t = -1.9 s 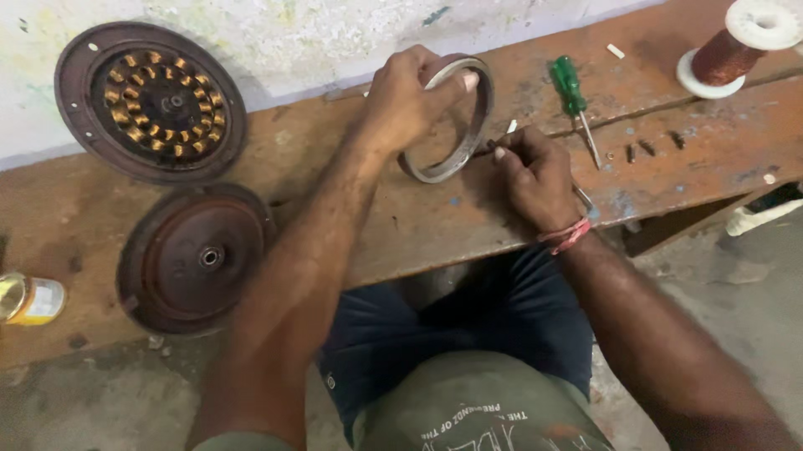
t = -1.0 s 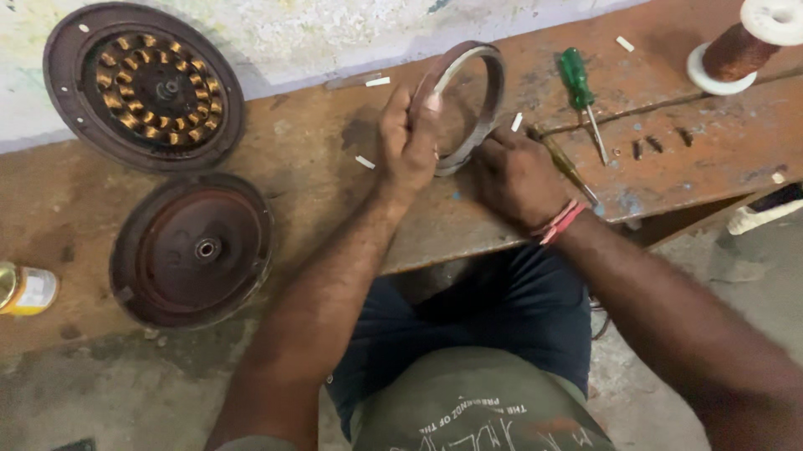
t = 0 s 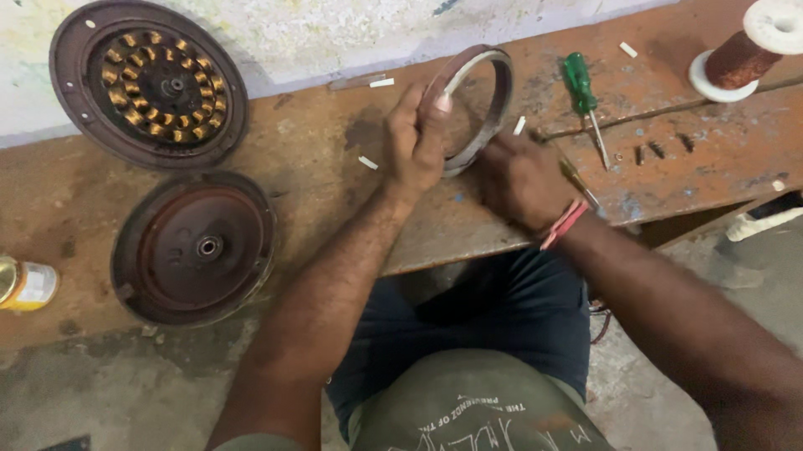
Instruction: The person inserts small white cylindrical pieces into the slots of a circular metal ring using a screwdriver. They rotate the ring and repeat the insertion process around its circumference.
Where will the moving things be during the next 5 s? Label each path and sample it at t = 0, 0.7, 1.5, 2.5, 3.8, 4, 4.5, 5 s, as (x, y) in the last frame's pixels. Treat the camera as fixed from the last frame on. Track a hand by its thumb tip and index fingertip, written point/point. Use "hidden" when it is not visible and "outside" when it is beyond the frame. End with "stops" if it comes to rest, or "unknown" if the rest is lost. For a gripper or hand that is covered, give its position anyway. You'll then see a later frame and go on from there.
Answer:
circular metal ring: (469, 109) (465, 111) (494, 119) (450, 105) stops
left hand: (442, 99)/(445, 87) (443, 101)/(449, 89) (479, 167)/(505, 82) (457, 61)/(452, 58) (434, 80)/(439, 57) stops
right hand: (482, 169)/(472, 148) (490, 162)/(486, 150) (549, 137)/(548, 132) (506, 159)/(494, 144) (471, 174)/(466, 158) (472, 171)/(463, 155) stops

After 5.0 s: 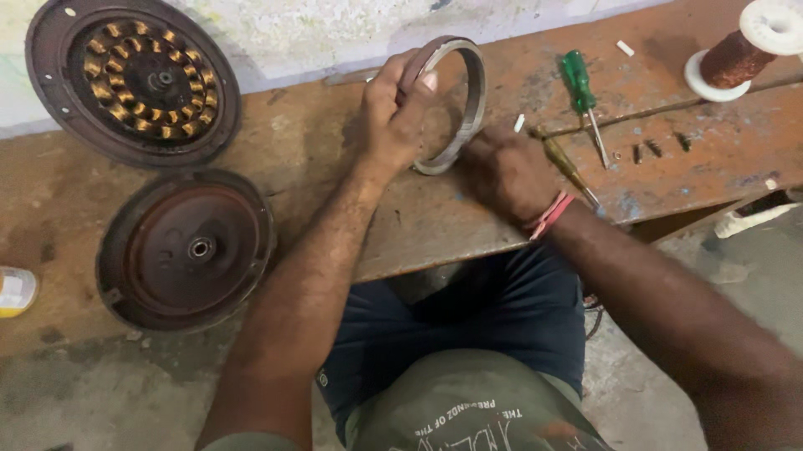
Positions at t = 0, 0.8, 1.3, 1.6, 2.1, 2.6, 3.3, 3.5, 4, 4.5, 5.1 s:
left hand: (432, 76)/(432, 53) (435, 78)/(436, 54) (438, 81)/(436, 55) (437, 81)/(438, 54) (436, 78)/(442, 52) (444, 82)/(448, 55) stops
right hand: (464, 163)/(459, 147) (459, 168)/(453, 154) (465, 164)/(465, 155) (459, 164)/(464, 153) (463, 164)/(453, 150) (467, 171)/(456, 152) (443, 179)/(437, 175) (471, 170)/(454, 150) (475, 168)/(457, 145) (476, 169)/(459, 148) (469, 168)/(459, 144)

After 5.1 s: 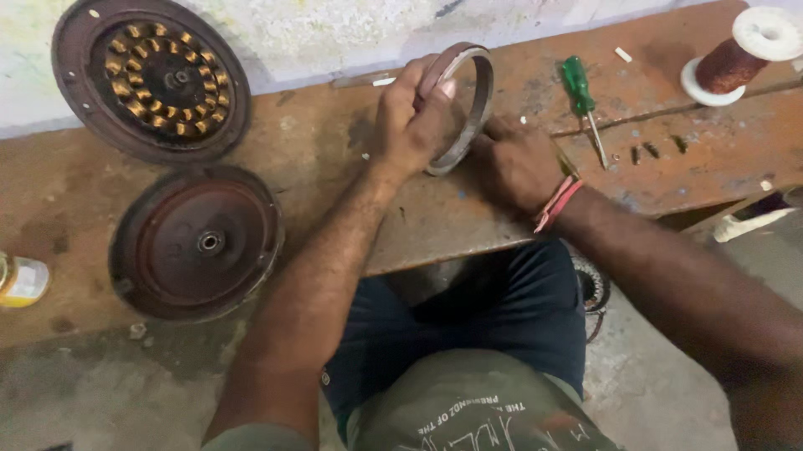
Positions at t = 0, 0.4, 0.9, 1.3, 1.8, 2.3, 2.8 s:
right hand: (474, 169)/(465, 146) (480, 175)/(464, 151) (481, 157)/(466, 146) (457, 179)/(447, 171) (455, 178)/(447, 173) (453, 177)/(448, 175) (449, 175)/(444, 176)

